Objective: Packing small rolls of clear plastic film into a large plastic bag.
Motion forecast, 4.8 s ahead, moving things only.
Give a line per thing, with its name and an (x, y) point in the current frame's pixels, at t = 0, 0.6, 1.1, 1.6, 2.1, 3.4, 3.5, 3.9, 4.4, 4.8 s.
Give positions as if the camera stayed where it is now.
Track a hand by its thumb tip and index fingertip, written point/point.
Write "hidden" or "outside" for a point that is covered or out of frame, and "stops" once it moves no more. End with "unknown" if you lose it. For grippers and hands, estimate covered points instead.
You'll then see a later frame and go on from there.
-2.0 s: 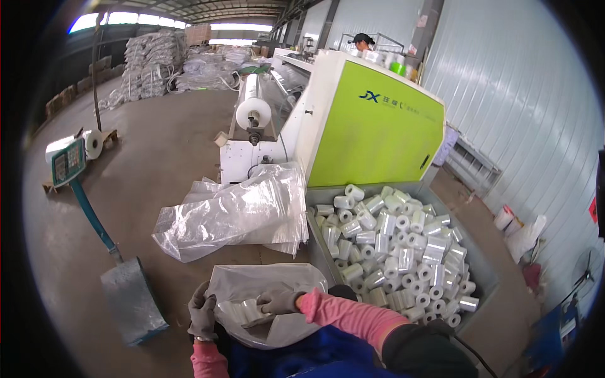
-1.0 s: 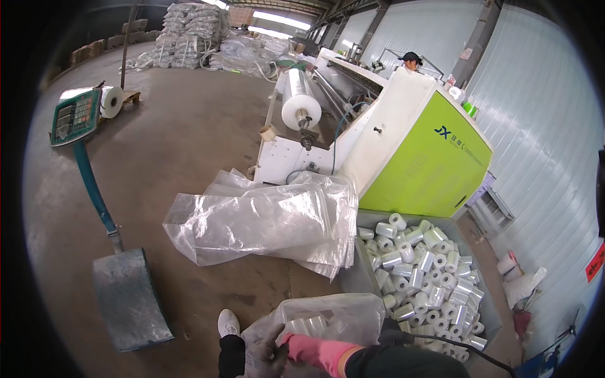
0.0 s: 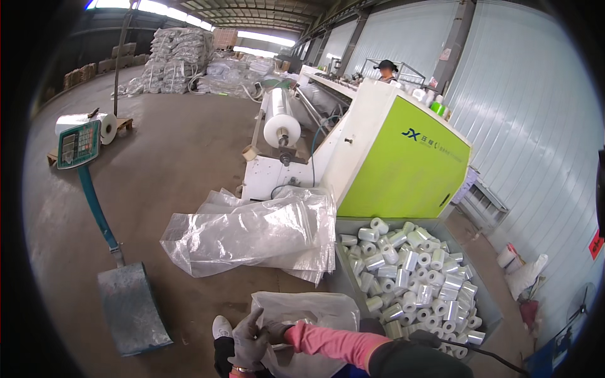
large translucent plastic bag: (304, 326) (301, 339) (300, 338) (303, 338) (305, 336) (321, 328) (311, 329) (307, 327) (322, 325) (327, 335)
small clear film roll: hidden hidden hidden hidden hidden hidden hidden (423, 295) (416, 309) (362, 308)
left hand: (264, 333)/(260, 313) (256, 332)/(250, 311) (255, 330)/(249, 310) (258, 331)/(251, 310) (261, 328)/(254, 306) (341, 364)/(339, 338) (332, 363)/(332, 344) (330, 366)/(325, 352) (352, 358)/(345, 341) (363, 332)/(342, 313)
right hand: (264, 344)/(251, 330) (340, 312)/(351, 291) (345, 308)/(348, 308) (349, 307)/(349, 305) (352, 304)/(352, 302) (353, 306)/(352, 300) (366, 302)/(366, 294) (417, 303)/(433, 295) (410, 304)/(412, 300) (374, 306)/(358, 301)

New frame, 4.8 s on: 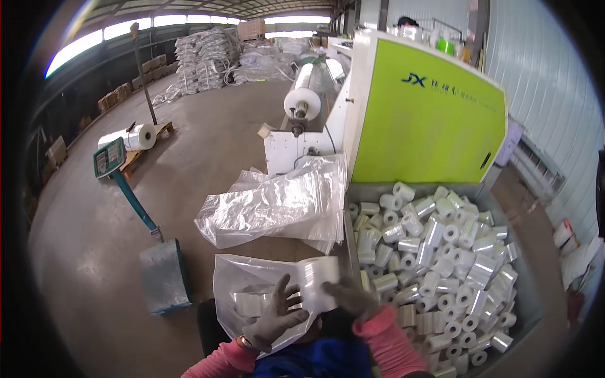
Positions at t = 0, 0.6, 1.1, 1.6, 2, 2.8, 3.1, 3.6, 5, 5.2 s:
large translucent plastic bag: (265, 301) (277, 300) (269, 300) (276, 300) (279, 298) (277, 295) (277, 295) (279, 293) (271, 298) (276, 295)
small clear film roll: (319, 283) (264, 320) (282, 302) (292, 303) (298, 304) (303, 307) (306, 306) hidden (305, 302) (310, 302)
left hand: (303, 309)/(294, 283) (266, 332)/(267, 315) (291, 311)/(289, 298) (326, 298)/(324, 292) (308, 304)/(304, 297) (305, 310)/(302, 300) (311, 308)/(310, 302) unknown
right hand: (326, 284)/(318, 275) (314, 294)/(332, 283) (318, 268)/(318, 269) (342, 268)/(331, 270) (332, 276)/(336, 262) (338, 264)/(329, 264) (334, 272)/(333, 267) (326, 281)/(334, 266) (327, 280)/(326, 270) (330, 272)/(325, 269)

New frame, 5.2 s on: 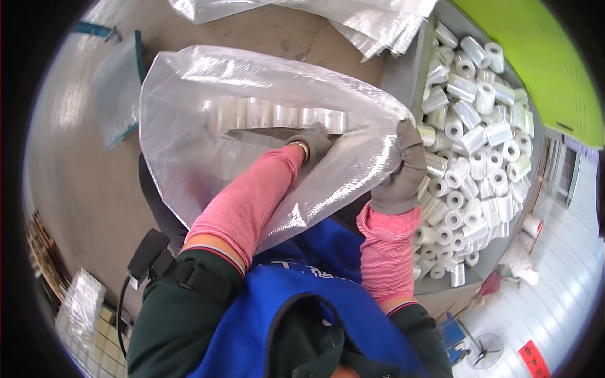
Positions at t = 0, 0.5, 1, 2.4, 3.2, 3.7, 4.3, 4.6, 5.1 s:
large translucent plastic bag: (272, 142) (235, 126) (284, 141) (253, 146) (269, 145) (237, 129) (275, 150) (229, 159) (257, 150)
small clear film roll: hidden hidden hidden hidden hidden (471, 185) (453, 187) (249, 126) (255, 119)
left hand: (329, 138)/(318, 130) (320, 113)/(310, 106) (253, 129)/(253, 114) (166, 117)/(152, 91) (155, 115)/(153, 79) (136, 121)/(129, 101) (172, 121)/(162, 88) (166, 134)/(160, 93) (163, 134)/(160, 89)
right hand: (396, 132)/(387, 117) (380, 120)/(367, 121) (459, 183)/(473, 189) (252, 187)/(270, 142) (174, 111)/(176, 94) (473, 173)/(470, 186) (469, 214)/(439, 142) (242, 150)/(277, 136) (242, 115)/(260, 104)

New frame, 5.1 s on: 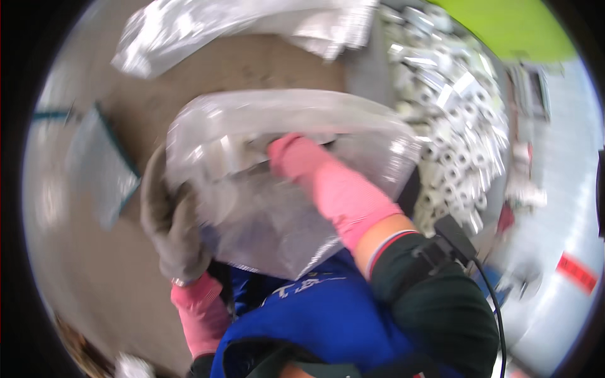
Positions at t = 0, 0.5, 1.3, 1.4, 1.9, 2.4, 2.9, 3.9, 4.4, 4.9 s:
large translucent plastic bag: (284, 180) (249, 162) (289, 182) (288, 186) (255, 188) (275, 173) (328, 173) (277, 161) (294, 165) (292, 164)
small clear film roll: hidden (468, 152) (375, 184) (339, 191) (273, 134) (309, 143) (309, 143) hidden hidden hidden
small clear film roll: (413, 200) (413, 200) hidden hidden hidden hidden (409, 196) (282, 141) (260, 145) (274, 144)
left hand: (183, 197)/(161, 152) (151, 190)/(127, 170) (192, 182)/(170, 151) (192, 187)/(172, 154) (197, 192)/(183, 154) (171, 194)/(140, 173) (314, 204)/(326, 184) (299, 145)/(270, 156) (281, 140)/(252, 140) (341, 119)/(345, 111)
right hand: (235, 151)/(246, 135) (454, 141)/(463, 144) (416, 201)/(363, 158) (360, 212)/(320, 169) (277, 131)/(283, 113) (480, 106)/(482, 101) (397, 201)/(405, 182) (359, 111)/(361, 111) (393, 116)/(383, 102) (396, 117)/(381, 105)

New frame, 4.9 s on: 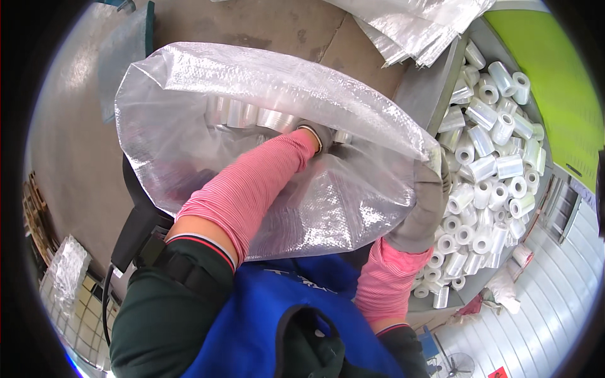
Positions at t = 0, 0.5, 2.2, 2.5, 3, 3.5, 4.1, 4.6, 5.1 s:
large translucent plastic bag: (274, 151) (272, 154) (284, 148) (305, 159) (263, 150) (229, 162) (240, 151) (236, 108) (242, 125)
small clear film roll: hidden hidden hidden (365, 238) (424, 277) (237, 127) hidden hidden hidden
small clear film roll: (354, 279) (354, 279) (354, 279) (354, 279) hidden hidden hidden (333, 258) (424, 297)
left hand: (368, 131)/(376, 125) (332, 129)/(332, 111) (259, 211)/(265, 194) (250, 254)/(266, 221) (187, 252)/(194, 234) (130, 123)/(126, 85) (124, 125)/(121, 84) (121, 125)/(119, 89) (133, 121)/(130, 97)
right hand: (417, 163)/(409, 140) (412, 165)/(407, 141) (411, 207)/(413, 200) (369, 237)/(382, 238) (428, 296)/(430, 265) (199, 143)/(243, 132) (201, 71)/(232, 56) (342, 242)/(351, 239) (435, 297)/(423, 261)

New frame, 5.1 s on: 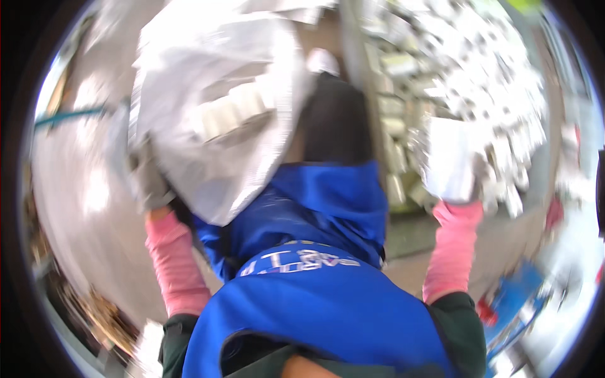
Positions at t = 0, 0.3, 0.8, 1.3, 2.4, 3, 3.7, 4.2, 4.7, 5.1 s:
large translucent plastic bag: (222, 113) (215, 123) (211, 116) (217, 115) (200, 122) (214, 112) (215, 116) (231, 112) (194, 125) (221, 109)
small clear film roll: (450, 159) (221, 116) (247, 99) hidden hidden hidden hidden hidden hidden hidden
small clear film roll: (399, 160) (399, 160) (399, 160) (399, 160) (246, 95) hidden hidden hidden hidden hidden
small clear film roll: (381, 144) (381, 144) (381, 144) (381, 144) hidden hidden (384, 153) (383, 128) (194, 126) hidden
left hand: (145, 138)/(139, 129) (151, 150)/(139, 128) (146, 149)/(136, 126) (141, 139)/(133, 125) (159, 144)/(144, 122) (153, 144)/(138, 123) (158, 140)/(141, 125) (154, 143)/(140, 124) (141, 155)/(127, 131) (139, 150)/(131, 130)
right hand: (473, 165)/(434, 136) (190, 127)/(211, 105) (219, 110)/(239, 88) (404, 156)/(411, 148) (214, 104)/(236, 86) (215, 95)/(227, 80) (385, 142)/(381, 142) (430, 149)/(372, 84) (185, 138)/(213, 117) (161, 124)/(172, 92)

